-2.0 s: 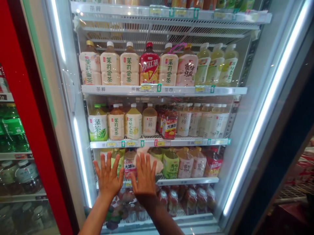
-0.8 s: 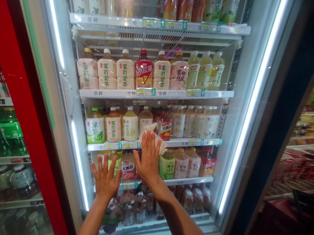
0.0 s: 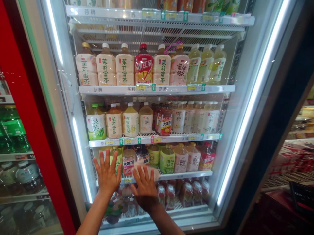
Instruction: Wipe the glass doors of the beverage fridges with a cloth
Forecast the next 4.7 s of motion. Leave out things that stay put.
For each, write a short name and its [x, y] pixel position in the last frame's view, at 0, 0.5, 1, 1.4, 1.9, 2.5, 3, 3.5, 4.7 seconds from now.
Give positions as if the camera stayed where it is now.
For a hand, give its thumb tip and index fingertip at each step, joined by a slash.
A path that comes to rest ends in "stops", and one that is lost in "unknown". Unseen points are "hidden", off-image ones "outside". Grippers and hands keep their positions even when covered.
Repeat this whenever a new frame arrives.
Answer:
white wiping cloth: [146, 173] [159, 140] [158, 90] [203, 59] [193, 66] [132, 93] [137, 100] [144, 110] [136, 104]
left hand: [119, 165]/[116, 154] [138, 145]/[145, 131] [130, 99]/[132, 77] [139, 112]/[145, 90] [155, 112]/[161, 91] [138, 100]/[133, 86] [145, 103]/[144, 79] [151, 118]/[157, 99] [144, 115]/[150, 96]
right hand: [134, 181]/[134, 167] [153, 155]/[151, 137] [148, 120]/[143, 95] [177, 98]/[181, 71] [169, 101]/[176, 75] [140, 107]/[145, 79] [161, 107]/[165, 84] [165, 106]/[165, 86] [160, 130]/[161, 111]

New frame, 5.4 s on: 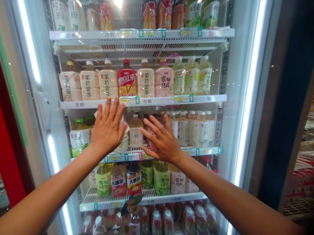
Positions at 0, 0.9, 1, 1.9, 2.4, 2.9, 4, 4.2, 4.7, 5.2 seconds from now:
white wiping cloth: [113, 125] [114, 127] [115, 130] [123, 172] [119, 189] [116, 203] [125, 199] [119, 154] [123, 163] [119, 179]
left hand: [127, 130]/[126, 109] [127, 135]/[128, 117] [129, 139]/[130, 120] [134, 176]/[138, 161] [130, 192]/[135, 179] [126, 203]/[132, 192] [134, 197]/[140, 184] [131, 164]/[129, 149] [134, 169]/[133, 154] [129, 178]/[126, 165]
right hand: [143, 147]/[138, 130] [142, 147]/[141, 132] [142, 147]/[141, 132] [143, 171]/[144, 156] stops

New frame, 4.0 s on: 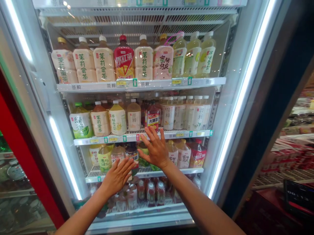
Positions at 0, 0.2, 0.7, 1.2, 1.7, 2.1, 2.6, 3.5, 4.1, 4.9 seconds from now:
white wiping cloth: [123, 171] [116, 134] [120, 142] [117, 155] [116, 165] [120, 140] [120, 144] [154, 117] [140, 116] [136, 147]
left hand: [131, 169]/[136, 159] [128, 143]/[126, 129] [130, 147]/[129, 133] [126, 155]/[123, 143] [127, 162]/[125, 150] [130, 146]/[129, 132] [132, 148]/[132, 133] [112, 128]/[116, 115] [114, 130]/[115, 115] [117, 131]/[116, 116]
right hand: [139, 148]/[140, 135] [139, 148]/[140, 135] [139, 148]/[140, 135] [139, 148]/[140, 134] [139, 148]/[140, 135] [139, 148]/[140, 135] [139, 148]/[140, 135] [131, 136]/[137, 117] [129, 140]/[128, 120] [141, 170]/[128, 152]

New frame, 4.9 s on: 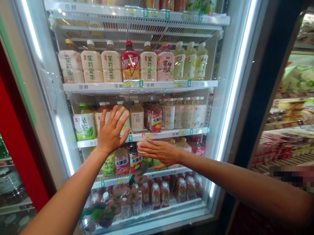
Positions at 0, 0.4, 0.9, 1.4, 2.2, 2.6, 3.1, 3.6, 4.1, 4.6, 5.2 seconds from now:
white wiping cloth: [146, 145] [152, 110] [150, 104] [152, 109] [141, 156] [146, 132] [147, 142] [147, 155] [147, 165] [151, 171] [150, 145]
left hand: [128, 129]/[130, 113] [128, 129]/[130, 113] [128, 129]/[130, 113] [127, 143]/[131, 131] [126, 150]/[129, 138] stops
right hand: [151, 168]/[139, 150] [144, 142]/[141, 117] [141, 136]/[140, 109] [140, 141]/[141, 117] [136, 178]/[134, 159] [132, 152]/[138, 134] [134, 157]/[141, 142] [133, 170]/[140, 155] [135, 175]/[140, 160] [145, 181]/[143, 169] [138, 164]/[144, 144]

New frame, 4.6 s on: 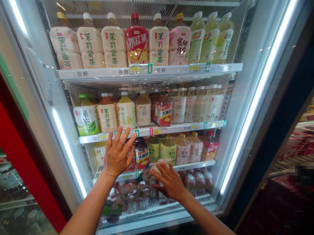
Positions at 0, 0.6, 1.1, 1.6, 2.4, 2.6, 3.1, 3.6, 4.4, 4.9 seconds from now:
white wiping cloth: [160, 169] [160, 141] [161, 143] [168, 111] [153, 154] [164, 103] [157, 124] [153, 159] [162, 102] [151, 144]
right hand: [154, 180]/[151, 167] [147, 162]/[154, 140] [151, 161]/[152, 142] [148, 145]/[154, 118] [159, 178]/[145, 161] [152, 143]/[146, 117] [159, 155]/[146, 137] [165, 180]/[148, 167] [154, 144]/[147, 118] [159, 170]/[144, 154]

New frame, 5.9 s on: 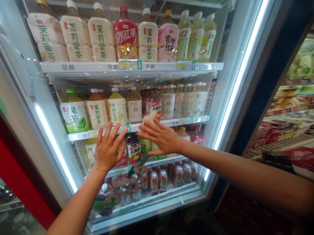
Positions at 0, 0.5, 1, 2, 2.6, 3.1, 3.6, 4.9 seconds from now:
white wiping cloth: [150, 123] [164, 96] [152, 105] [140, 161] [136, 163] [143, 118] [155, 95] [156, 97]
left hand: [123, 142]/[126, 129] [123, 142]/[127, 129] [123, 142]/[127, 129] [123, 142]/[126, 129] [123, 142]/[126, 129] [123, 142]/[126, 129] [123, 142]/[126, 129] [123, 148]/[127, 136]
right hand: [149, 156]/[139, 134] [150, 134]/[149, 106] [149, 140]/[140, 119] [149, 181]/[136, 167] [144, 179]/[132, 166] [136, 153]/[131, 128] [142, 133]/[141, 104] [138, 133]/[143, 103]

